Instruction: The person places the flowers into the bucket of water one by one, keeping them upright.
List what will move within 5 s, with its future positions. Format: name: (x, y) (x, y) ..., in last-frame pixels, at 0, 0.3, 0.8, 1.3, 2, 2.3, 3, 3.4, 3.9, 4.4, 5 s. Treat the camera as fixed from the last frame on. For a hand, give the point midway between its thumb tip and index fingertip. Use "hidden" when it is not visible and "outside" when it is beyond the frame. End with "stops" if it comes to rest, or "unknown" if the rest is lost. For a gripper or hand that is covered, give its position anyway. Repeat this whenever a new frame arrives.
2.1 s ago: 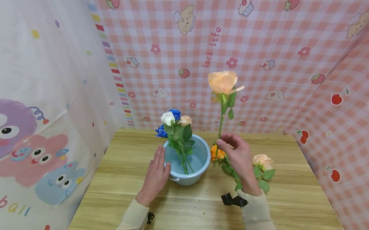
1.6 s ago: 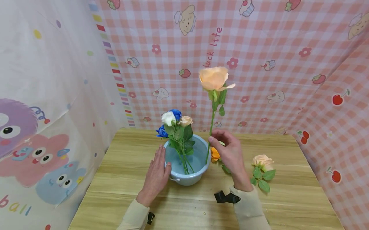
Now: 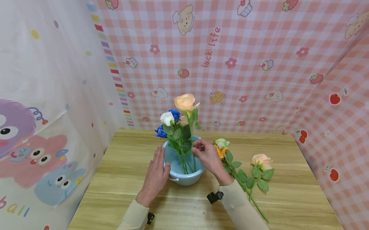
peach rose: (191, 127) (186, 128) (184, 130) (181, 132) stops
right hand: (191, 146) (188, 146) (186, 146) (185, 147) (188, 141) (194, 142) (220, 153) (235, 158) (248, 167) (255, 176) (253, 181)

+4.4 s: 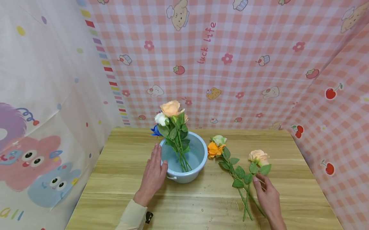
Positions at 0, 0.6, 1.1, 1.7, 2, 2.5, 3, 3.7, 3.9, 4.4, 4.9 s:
peach rose: (253, 174) (253, 174) (253, 174) (252, 175) (254, 175) (258, 169) (256, 161) (254, 154) (254, 153) (252, 149) (250, 143)
right hand: (252, 172) (250, 178) (248, 180) (246, 182) (247, 182) (252, 177) (252, 171) (250, 165) (250, 164) (248, 160) (244, 153)

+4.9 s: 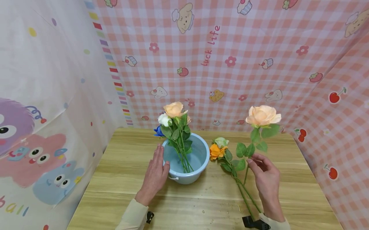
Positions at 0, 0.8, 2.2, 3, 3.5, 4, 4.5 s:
peach rose: (253, 144) (240, 134) (214, 122) (198, 128) (193, 131) (190, 131) (190, 131)
right hand: (246, 155) (234, 146) (209, 133) (197, 140) (193, 143) (190, 142) (188, 141)

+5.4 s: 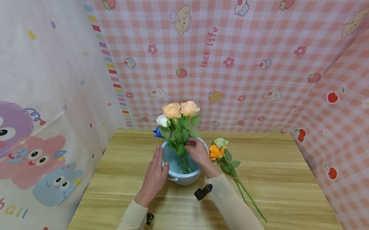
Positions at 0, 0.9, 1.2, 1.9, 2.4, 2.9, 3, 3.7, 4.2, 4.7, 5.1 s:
right hand: (186, 141) (199, 143) (208, 144) (227, 149) (237, 155) (244, 163) (244, 165) (243, 173) (240, 179) (239, 182) (241, 182)

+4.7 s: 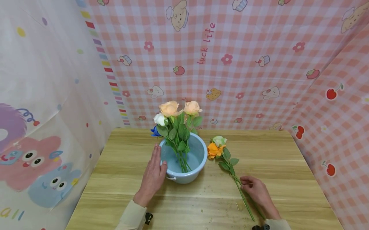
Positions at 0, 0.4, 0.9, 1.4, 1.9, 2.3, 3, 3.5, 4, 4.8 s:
orange rose: (229, 166) (230, 166) (232, 164) (236, 159) (239, 154) (241, 150) (241, 145) (240, 140) (236, 135) (225, 123)
right hand: (237, 180) (239, 180) (241, 179) (243, 175) (243, 169) (243, 165) (240, 160) (237, 156) (233, 151) (222, 141)

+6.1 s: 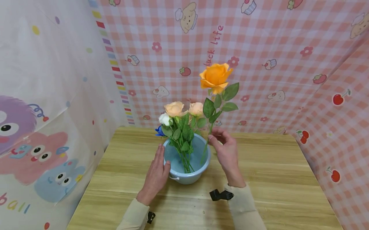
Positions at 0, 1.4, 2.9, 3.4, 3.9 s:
orange rose: (213, 115) (194, 130) (188, 136) stops
right hand: (208, 133) (196, 147) (195, 142) (210, 147) (221, 157)

